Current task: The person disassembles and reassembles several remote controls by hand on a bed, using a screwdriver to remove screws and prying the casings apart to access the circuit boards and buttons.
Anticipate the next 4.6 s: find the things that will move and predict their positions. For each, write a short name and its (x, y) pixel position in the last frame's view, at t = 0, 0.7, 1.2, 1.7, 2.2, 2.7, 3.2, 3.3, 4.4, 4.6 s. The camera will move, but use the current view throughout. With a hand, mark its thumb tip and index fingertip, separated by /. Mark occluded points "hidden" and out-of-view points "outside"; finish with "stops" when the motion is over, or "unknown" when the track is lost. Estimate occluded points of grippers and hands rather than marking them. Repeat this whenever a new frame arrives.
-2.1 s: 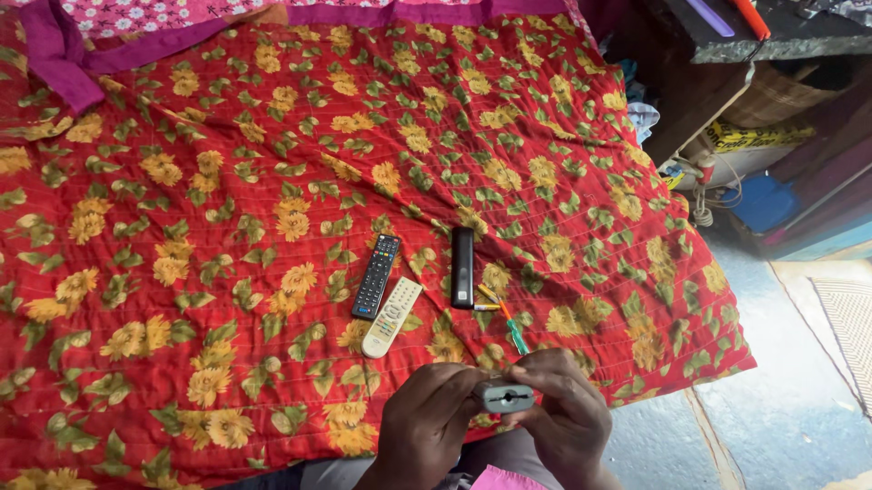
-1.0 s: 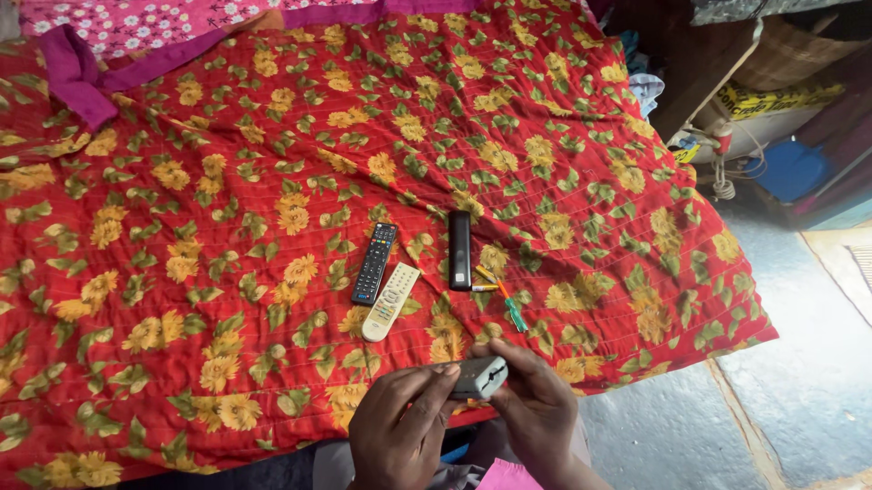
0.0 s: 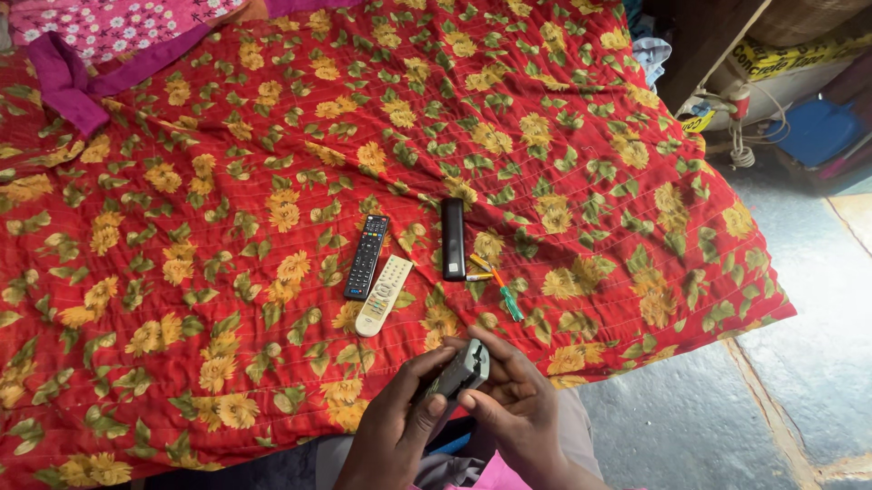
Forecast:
grey remote control: (456, 377) (456, 377) (451, 380) (450, 384) (453, 381) (460, 386) (463, 392) (463, 393) (465, 407) (464, 409)
left hand: (445, 392)/(446, 351) (441, 396)/(446, 352) (440, 399)/(435, 355) (444, 410)/(439, 360) (436, 413)/(435, 365) (428, 415)/(444, 361) (440, 422)/(444, 368) (443, 427)/(446, 372) (456, 418)/(457, 380) (448, 420)/(453, 380)
right hand: (467, 397)/(475, 329) (459, 396)/(474, 334) (457, 399)/(472, 336) (457, 404)/(472, 340) (451, 411)/(470, 345) (454, 421)/(478, 351) (451, 426)/(479, 355) (451, 426)/(481, 356) (479, 416)/(477, 380) (478, 417)/(477, 384)

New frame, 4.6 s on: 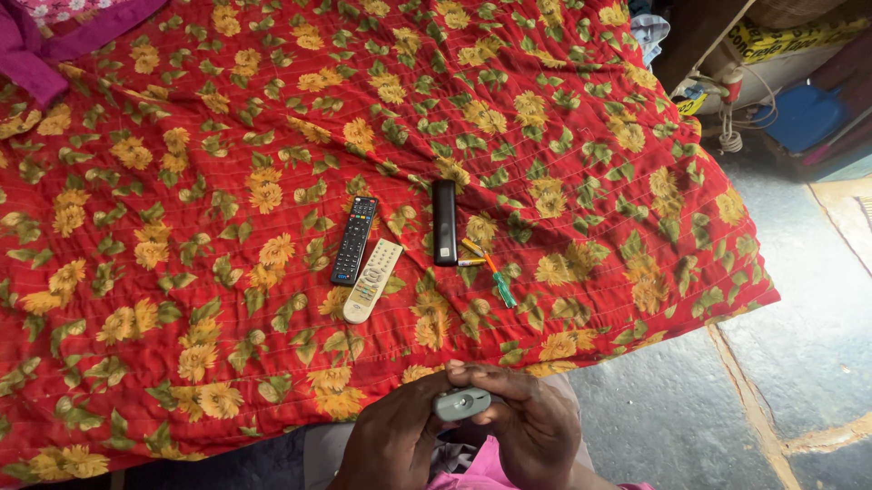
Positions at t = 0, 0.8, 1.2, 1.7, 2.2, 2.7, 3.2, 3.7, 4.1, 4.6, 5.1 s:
grey remote control: (462, 404) (461, 403) (455, 402) (452, 402) (451, 391) (445, 406) (439, 400) (442, 372) (422, 344) (429, 361) (425, 361)
left hand: (444, 414)/(450, 374) (432, 405)/(440, 372) (428, 402)/(438, 369) (440, 407)/(436, 367) (447, 402)/(426, 372) (422, 367)/(415, 356) (408, 341)/(406, 338) (427, 345)/(420, 334) (400, 336)/(395, 326) (400, 362)/(392, 341) (407, 363)/(389, 344)
right hand: (477, 414)/(476, 379) (464, 423)/(476, 391) (465, 426)/(466, 377) (454, 430)/(465, 390) (454, 410)/(462, 372) (454, 382)/(460, 360) (452, 367)/(453, 358) (457, 354)/(462, 355) (453, 372)/(462, 346) (432, 395)/(459, 348) (438, 396)/(462, 341)

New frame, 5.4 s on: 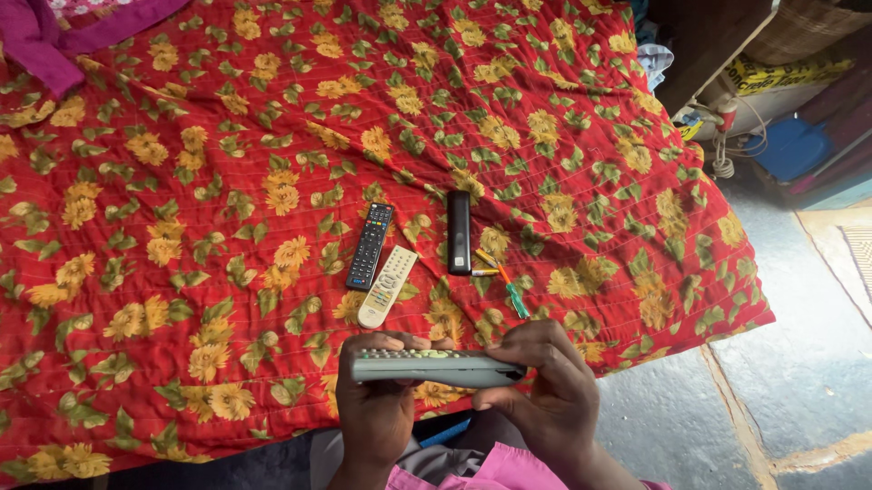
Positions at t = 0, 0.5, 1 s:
left hand: (412, 369)/(394, 348) (400, 366)/(387, 346) (378, 376)/(358, 329)

